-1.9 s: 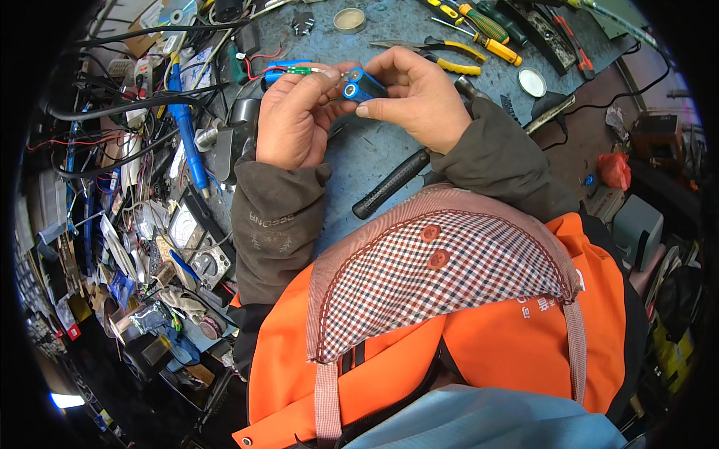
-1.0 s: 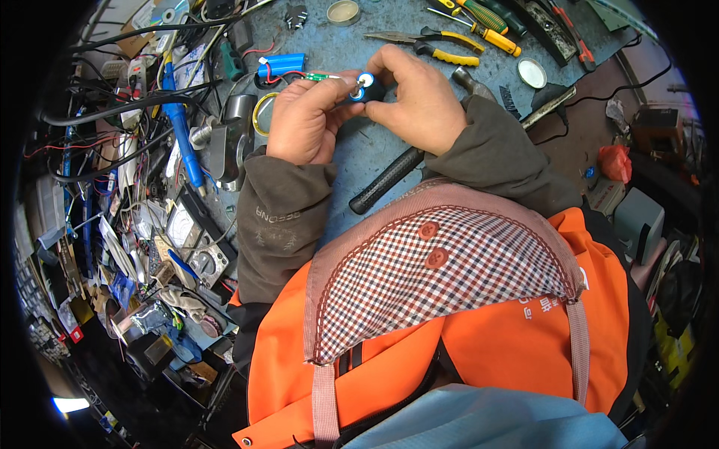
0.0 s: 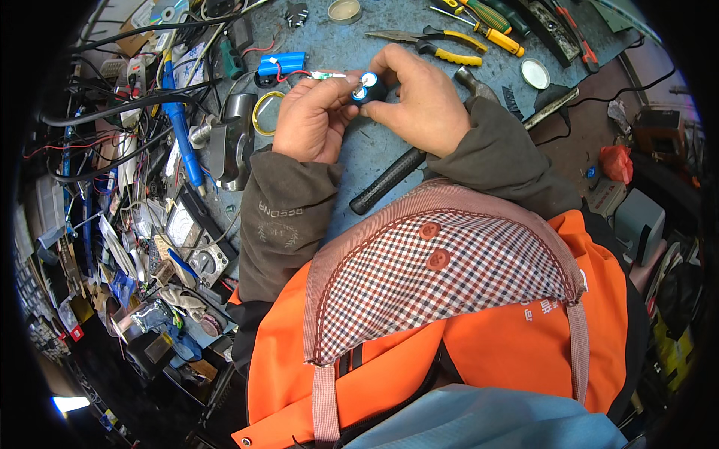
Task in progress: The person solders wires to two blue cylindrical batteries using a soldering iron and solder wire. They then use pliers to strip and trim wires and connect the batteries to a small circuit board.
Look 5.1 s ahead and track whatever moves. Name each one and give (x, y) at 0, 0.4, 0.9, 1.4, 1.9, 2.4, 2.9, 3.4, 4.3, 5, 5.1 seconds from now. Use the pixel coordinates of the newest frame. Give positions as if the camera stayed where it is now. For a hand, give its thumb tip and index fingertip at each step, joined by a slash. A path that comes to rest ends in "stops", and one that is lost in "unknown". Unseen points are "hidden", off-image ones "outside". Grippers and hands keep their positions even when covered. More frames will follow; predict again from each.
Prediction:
small green circuit board with wires and metal tabs: (320, 75) (320, 76) (325, 77) (324, 78) (327, 77) (326, 78) (327, 78) (327, 77) (300, 79) (370, 130) (350, 115)
left hand: (349, 75)/(351, 78) (344, 77)/(350, 77) (351, 77)/(354, 78) (349, 76)/(354, 76) (350, 75)/(356, 75) (353, 74)/(360, 74) (353, 76)/(354, 81) (355, 76)/(359, 77) (337, 79)/(330, 75) (333, 111)/(335, 90) (318, 100)/(306, 84)
right hand: (370, 105)/(377, 74) (371, 104)/(378, 75) (374, 103)/(376, 71) (375, 102)/(377, 72) (373, 103)/(378, 72) (372, 103)/(376, 70) (375, 102)/(377, 72) (377, 100)/(378, 71) (384, 99)/(380, 58) (361, 74)/(356, 87) (352, 70)/(348, 83)

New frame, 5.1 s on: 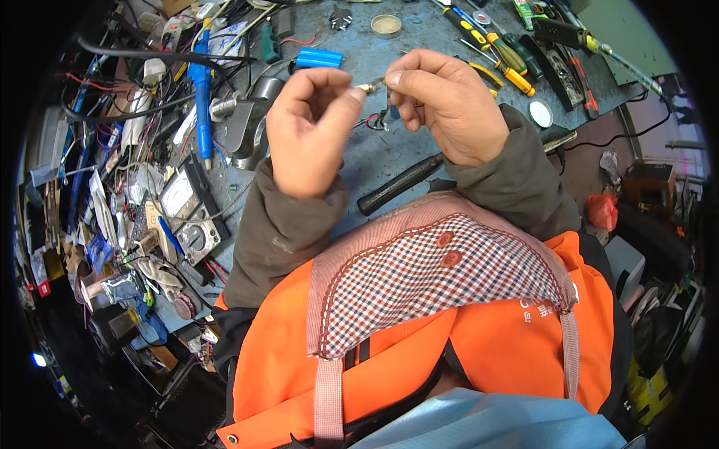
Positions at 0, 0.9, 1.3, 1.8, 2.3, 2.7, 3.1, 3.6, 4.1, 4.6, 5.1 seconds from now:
pair of blue cylindrical batteries: (398, 98) (398, 98) (398, 98) (398, 98) (398, 98) (398, 98) (398, 98) (398, 98) (398, 98) (391, 83) (374, 100)
small green circuit board with wires and metal tabs: (383, 114) (364, 120) (332, 150) hidden hidden hidden hidden hidden (334, 148) (334, 149) (336, 132)
yellow-handled needle-nose pliers: (477, 71) (477, 71) (451, 68) (494, 52) (439, 137) (426, 141) (426, 149) (480, 72) (474, 70) (469, 69) (463, 68)
left hand: (357, 95)/(349, 78) (371, 110)/(377, 106) (347, 99)/(356, 100) (345, 105)/(352, 103) (350, 115)/(354, 114) (355, 121)/(357, 121) (358, 127)/(360, 126) (351, 112)/(355, 112) (344, 108)/(350, 107) (345, 106)/(352, 108) (332, 98)/(345, 95)
right hand: (395, 75)/(387, 86) (380, 94)/(375, 94) (457, 77)/(470, 66) (505, 50)/(485, 51) (425, 162)/(452, 149) (414, 164)/(436, 144) (412, 170)/(440, 155) (476, 87)/(491, 82) (419, 108)/(404, 69) (400, 84)/(390, 69) (382, 117)/(376, 95)

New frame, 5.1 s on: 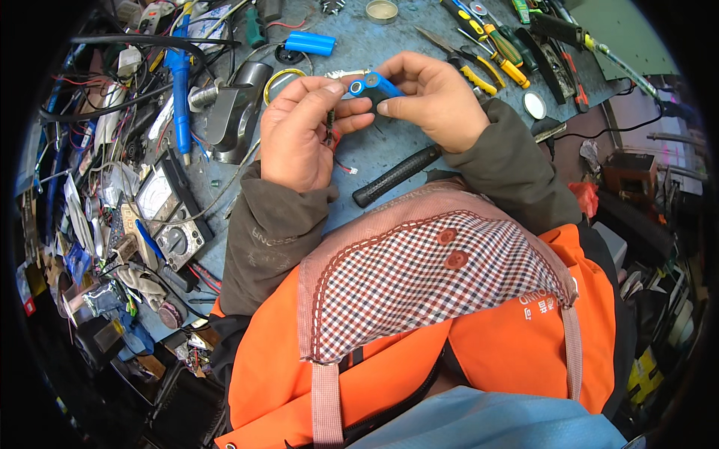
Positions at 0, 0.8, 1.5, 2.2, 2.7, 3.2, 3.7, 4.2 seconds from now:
small green circuit board with wires and metal tabs: (330, 121) (355, 135) (363, 136) (367, 135) (366, 132) (366, 132) (356, 132) (354, 129)
left hand: (328, 85)/(340, 82) (370, 104)/(374, 102) (376, 106)/(378, 106) (379, 106)/(381, 106) (379, 104)/(381, 108) (380, 102)/(381, 107) (372, 101)/(374, 103) (364, 99)/(370, 102)
right hand: (378, 105)/(371, 82) (381, 108)/(378, 84) (382, 107)/(378, 83) (382, 107)/(380, 84) (401, 92)/(392, 70) (387, 86)/(382, 80) (400, 94)/(387, 74) (387, 107)/(374, 82)

